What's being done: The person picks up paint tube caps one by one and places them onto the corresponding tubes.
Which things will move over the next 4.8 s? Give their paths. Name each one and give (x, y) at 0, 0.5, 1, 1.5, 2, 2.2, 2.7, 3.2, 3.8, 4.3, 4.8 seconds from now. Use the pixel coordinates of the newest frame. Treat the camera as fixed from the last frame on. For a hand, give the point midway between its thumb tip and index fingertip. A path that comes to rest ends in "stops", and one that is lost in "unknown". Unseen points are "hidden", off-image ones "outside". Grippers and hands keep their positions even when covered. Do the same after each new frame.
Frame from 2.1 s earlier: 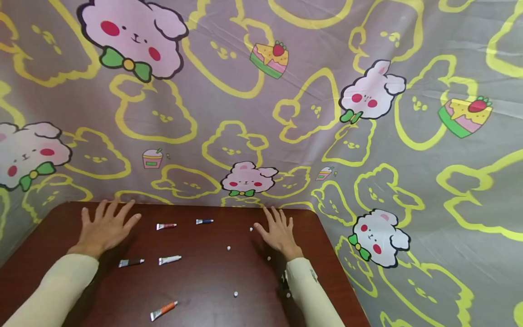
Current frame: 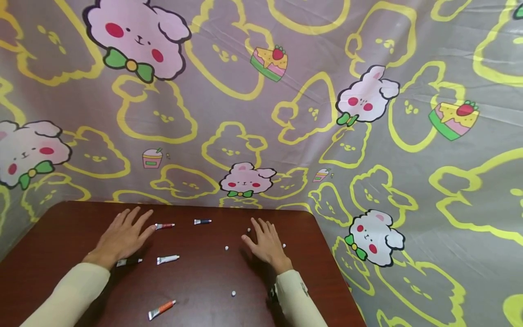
white paint tube: (168, 259) (168, 259) (168, 259) (168, 259) (168, 259) (168, 259) (168, 259) (168, 259) (169, 259) (170, 256) (178, 254)
left hand: (151, 220) (155, 226) (158, 232) (162, 238) (166, 245) (168, 247) (169, 258) (166, 261) (164, 261) (165, 259) (173, 256)
right hand: (247, 228) (243, 232) (239, 237) (237, 239) (233, 243) (231, 244) (227, 249) (226, 251) (226, 250) (228, 249) (227, 253)

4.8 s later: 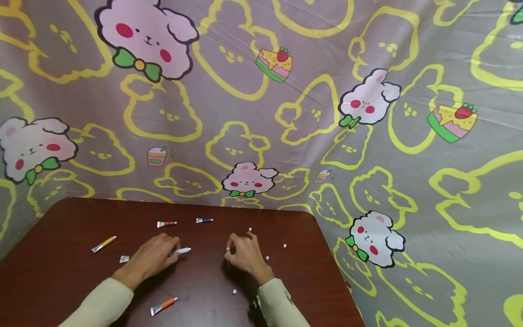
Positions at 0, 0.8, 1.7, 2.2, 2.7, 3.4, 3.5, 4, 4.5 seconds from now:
white paint tube: (181, 252) (194, 250) (200, 253) (202, 254) stops
small white cap: (228, 249) (225, 249) (219, 251) (215, 252) stops
left hand: (176, 254) (189, 253) (194, 254) (197, 255) stops
right hand: (229, 252) (225, 253) (217, 253) (214, 254) (211, 255) stops

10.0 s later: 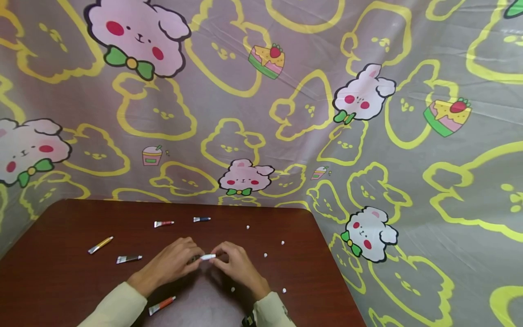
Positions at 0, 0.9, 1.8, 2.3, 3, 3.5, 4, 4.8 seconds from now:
white paint tube: (205, 257) (205, 259) (205, 259) (201, 263) (196, 267) (195, 268) stops
small white cap: (213, 256) (212, 258) (213, 258) (209, 263) (203, 267) stops
left hand: (201, 260) (202, 260) (202, 260) (197, 265) (192, 269) (190, 269) (190, 268) (183, 276)
right hand: (210, 259) (211, 260) (213, 260) (220, 259) (230, 257) (234, 255) (240, 253) (249, 252)

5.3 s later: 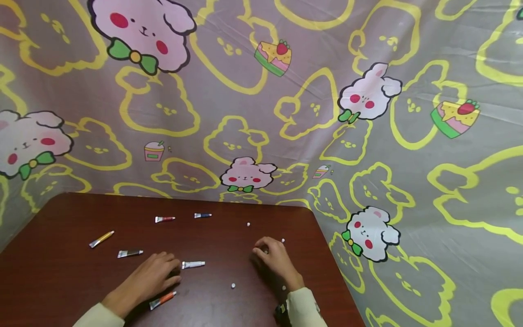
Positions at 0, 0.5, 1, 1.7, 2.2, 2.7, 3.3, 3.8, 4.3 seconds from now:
orange paint tube: (163, 300) (163, 300) (166, 299) (161, 296) (162, 297) (164, 297) (169, 291) (176, 286) (182, 281)
left hand: (179, 276) (176, 284) (174, 290) (164, 302) (165, 301) (165, 302) (170, 294) (178, 288) (183, 282)

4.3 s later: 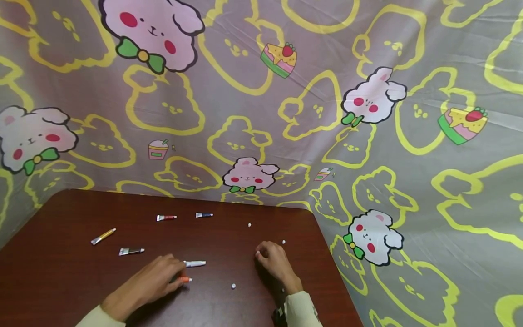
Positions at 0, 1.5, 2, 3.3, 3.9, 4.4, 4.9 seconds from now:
orange paint tube: (183, 280) (188, 271) (191, 269) (196, 266) (197, 266) stops
small white cap: (258, 253) (252, 252) (248, 254) (234, 259) (228, 261) (223, 264) (219, 266)
left hand: (184, 281) (189, 274) (191, 272) (196, 268) (198, 269) stops
right hand: (256, 254) (249, 253) (245, 256) (231, 262) (225, 264) (219, 267) (215, 269)

